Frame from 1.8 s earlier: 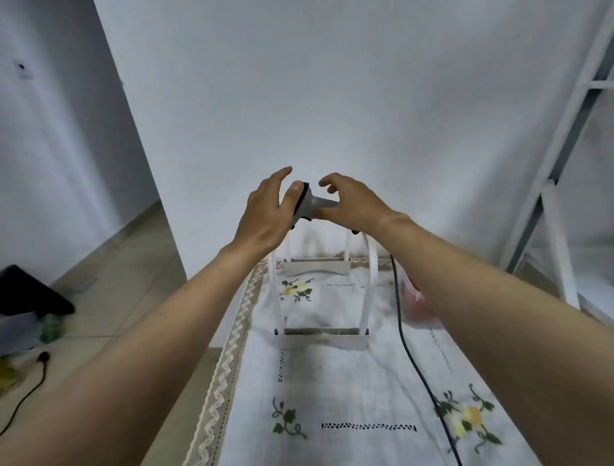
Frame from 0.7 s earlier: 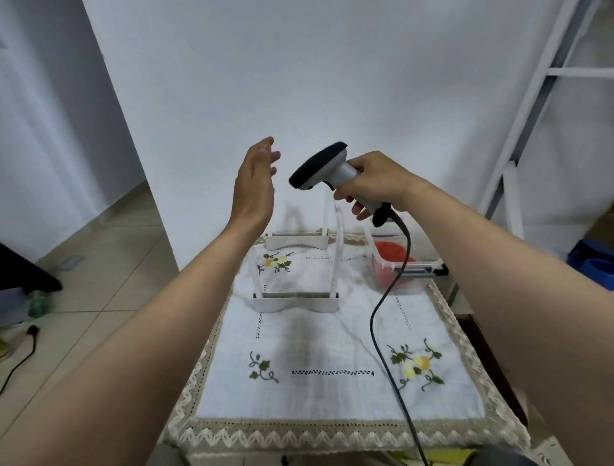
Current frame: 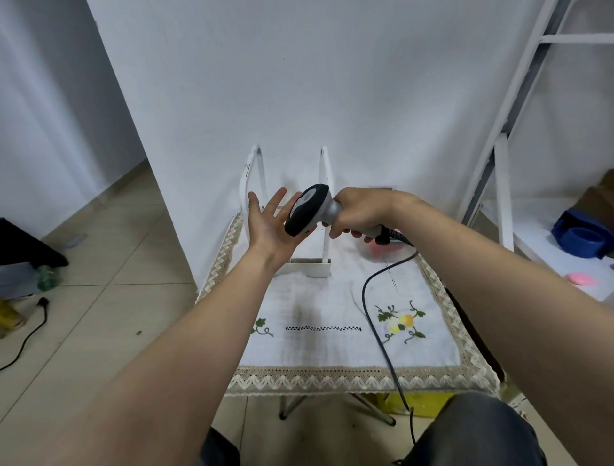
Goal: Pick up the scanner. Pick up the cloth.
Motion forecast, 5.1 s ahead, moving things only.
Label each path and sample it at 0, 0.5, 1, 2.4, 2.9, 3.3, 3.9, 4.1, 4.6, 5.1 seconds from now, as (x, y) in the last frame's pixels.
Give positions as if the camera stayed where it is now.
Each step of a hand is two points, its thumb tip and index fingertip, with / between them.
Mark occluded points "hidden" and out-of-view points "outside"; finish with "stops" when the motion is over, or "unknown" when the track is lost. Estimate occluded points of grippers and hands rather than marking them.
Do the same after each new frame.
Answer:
gray and black corded barcode scanner: (332, 213) (332, 218) (329, 216) (327, 228) (323, 244) (309, 254) (306, 225) (300, 218) stops
orange-red cloth: (382, 248) (382, 248) (382, 248) (382, 248) (382, 248) (382, 248) (382, 248) (382, 248) (381, 226) (378, 208)
left hand: (255, 191)/(289, 192) (264, 195)/(298, 197) (260, 197)/(295, 198) (261, 220)/(287, 223) (321, 261)/(329, 261) (322, 245)/(324, 251) (316, 212)/(309, 229) (310, 204)/(304, 220) (309, 206)/(308, 220) (310, 210)/(309, 224)
right hand: (332, 234)/(335, 229) (331, 239)/(335, 235) (326, 238)/(332, 232) (321, 246)/(325, 243) (320, 261)/(324, 263) (315, 269)/(314, 264) (377, 213)/(368, 221) (385, 215)/(379, 220) (365, 217)/(370, 227) (388, 205)/(386, 205)

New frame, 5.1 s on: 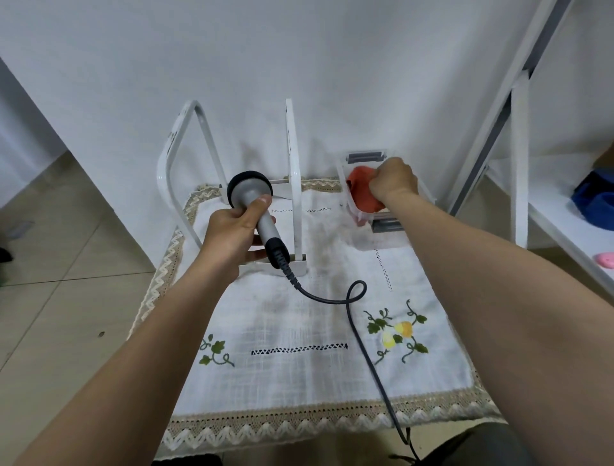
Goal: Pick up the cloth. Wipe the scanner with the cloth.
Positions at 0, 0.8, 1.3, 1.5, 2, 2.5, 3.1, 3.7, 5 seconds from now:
gray and black corded barcode scanner: (260, 211) (277, 244) (298, 277) (305, 283) (286, 287) (282, 285) (268, 269) (283, 271) (301, 297)
orange-red cloth: (366, 189) (361, 318) (315, 326) (317, 333) (305, 345) (303, 370) (306, 335) (300, 340) (317, 391)
left hand: (268, 197)/(270, 216) (288, 245)/(294, 252) (306, 291)/(310, 273) (314, 298)/(317, 279) (288, 304)/(297, 282) (283, 290)/(298, 285) (268, 266)/(286, 263) (285, 268)/(297, 264) (316, 347)/(315, 319)
right hand: (378, 178)/(375, 178) (381, 242)/(368, 208) (328, 261)/(337, 267) (324, 259)/(335, 274) (320, 298)/(314, 259) (315, 315)/(312, 309) (325, 264)/(340, 288) (325, 261)/(315, 258) (324, 302)/(331, 285)

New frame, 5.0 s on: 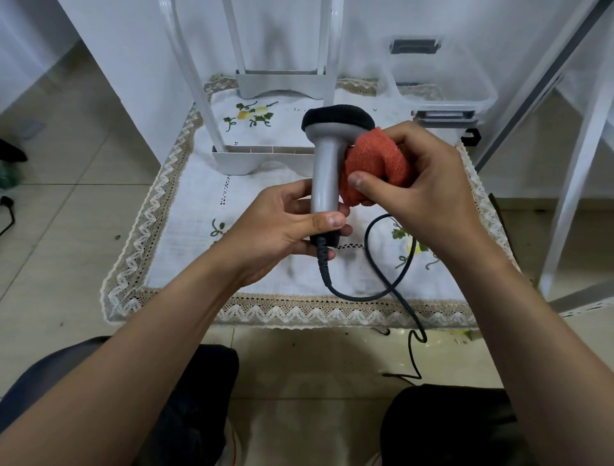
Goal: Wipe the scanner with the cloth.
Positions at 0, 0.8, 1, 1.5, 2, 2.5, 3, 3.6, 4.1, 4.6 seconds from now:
gray and black corded barcode scanner: (328, 168) (327, 176) (333, 174) (339, 181) (342, 181) (339, 181) (340, 181) (343, 182) (343, 178) (339, 177)
orange-red cloth: (374, 167) (371, 168) (376, 160) (365, 167) (369, 168) (365, 180) (364, 179) (370, 176) (370, 178) (366, 183)
left hand: (340, 222)/(340, 201) (334, 222)/(334, 206) (337, 225)/(337, 204) (345, 239)/(348, 206) stops
right hand: (354, 179)/(366, 157) (367, 174)/(359, 149) (374, 158)/(360, 147) (360, 156)/(352, 166) (360, 156)/(353, 167) (363, 171)/(347, 172) (366, 170)/(350, 172) (371, 167)/(352, 167) (367, 175)/(351, 172) (364, 176)/(347, 172)

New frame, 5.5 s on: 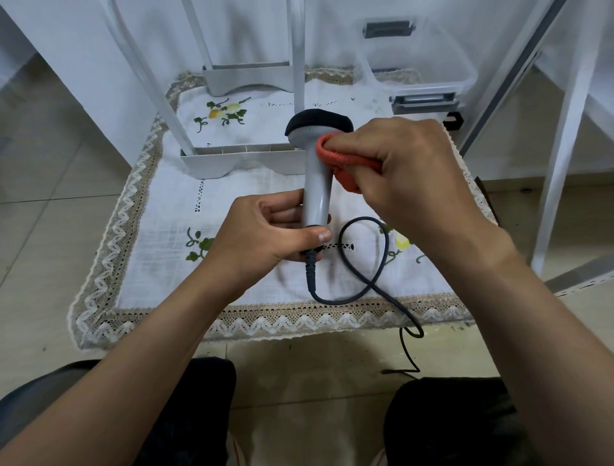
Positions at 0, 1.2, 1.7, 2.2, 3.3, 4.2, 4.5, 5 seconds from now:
gray and black corded barcode scanner: (319, 174) (311, 166) (311, 165) (312, 165) (308, 166) (320, 172) (320, 165) (330, 170)
orange-red cloth: (344, 161) (335, 184) (337, 176) (339, 174) (338, 182) (365, 151) (369, 144) (355, 153)
left hand: (327, 237)/(328, 204) (321, 227)/(320, 196) (322, 228)/(320, 195) (325, 227)/(321, 193) (321, 226)/(317, 192) (321, 230)/(330, 212) (328, 229)/(332, 209) (330, 230)/(342, 216)
right hand: (342, 156)/(323, 154) (331, 185)/(311, 179) (338, 178)/(317, 174) (337, 175)/(319, 173) (336, 182)/(317, 178) (364, 150)/(346, 142) (369, 142)/(346, 133) (354, 142)/(332, 129)

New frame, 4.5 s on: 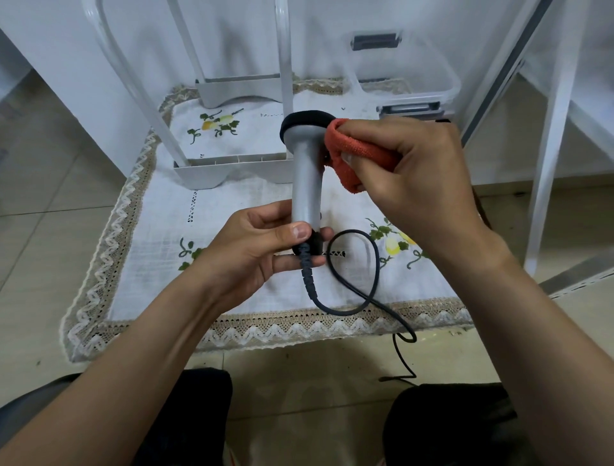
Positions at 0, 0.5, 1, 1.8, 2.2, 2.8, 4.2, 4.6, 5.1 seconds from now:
gray and black corded barcode scanner: (307, 175) (316, 179) (319, 179) (321, 178) (316, 170) (310, 171) (308, 164) (304, 163) (302, 162)
orange-red cloth: (354, 154) (340, 162) (353, 155) (351, 157) (347, 162) (336, 178) (344, 167) (329, 200) (327, 197)
left hand: (316, 238)/(320, 218) (318, 238)/(330, 224) (323, 240)/(330, 218) (317, 233)/(329, 215) (313, 230)/(323, 210) (308, 227)/(319, 212) (309, 216)/(318, 206) (308, 213)/(313, 196) (306, 211)/(310, 195)
right hand: (354, 151)/(331, 143) (339, 152)/(317, 140) (352, 149)/(332, 145) (351, 156)/(330, 146) (347, 159)/(329, 148) (338, 169)/(320, 162) (339, 168)/(321, 154) (328, 197)/(310, 187) (326, 197)/(305, 183)

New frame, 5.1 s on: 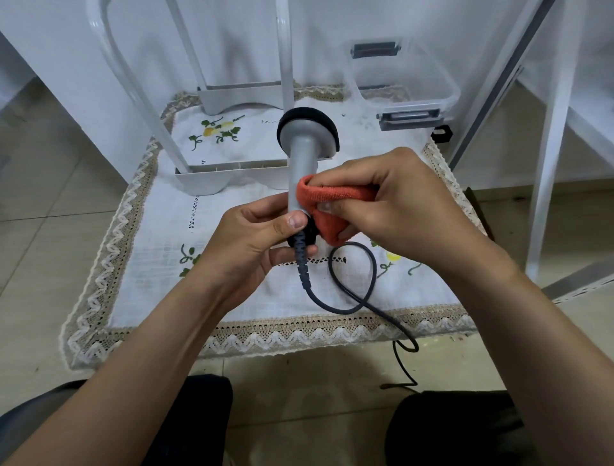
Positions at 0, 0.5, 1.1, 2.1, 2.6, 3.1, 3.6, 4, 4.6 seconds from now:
gray and black corded barcode scanner: (303, 169) (308, 172) (314, 169) (334, 184) (327, 185) (329, 185) (327, 181) (318, 173) (317, 175)
orange-red cloth: (328, 205) (334, 197) (369, 157) (372, 158) (351, 181) (356, 175) (355, 169) (345, 180) (338, 192)
left hand: (307, 218)/(311, 202) (307, 222)/(315, 208) (303, 210)/(319, 206) (322, 235)/(336, 219) (317, 236)/(331, 220) (319, 238)/(335, 221) (318, 236)/(332, 217) (308, 227)/(322, 209) (308, 227)/(322, 211)
right hand: (327, 204)/(306, 190) (332, 195)/(310, 182) (368, 154)/(350, 150) (368, 153)/(347, 148) (349, 176)/(326, 169) (353, 172)/(330, 164) (357, 166)/(333, 154) (345, 175)/(324, 163) (340, 188)/(316, 177)

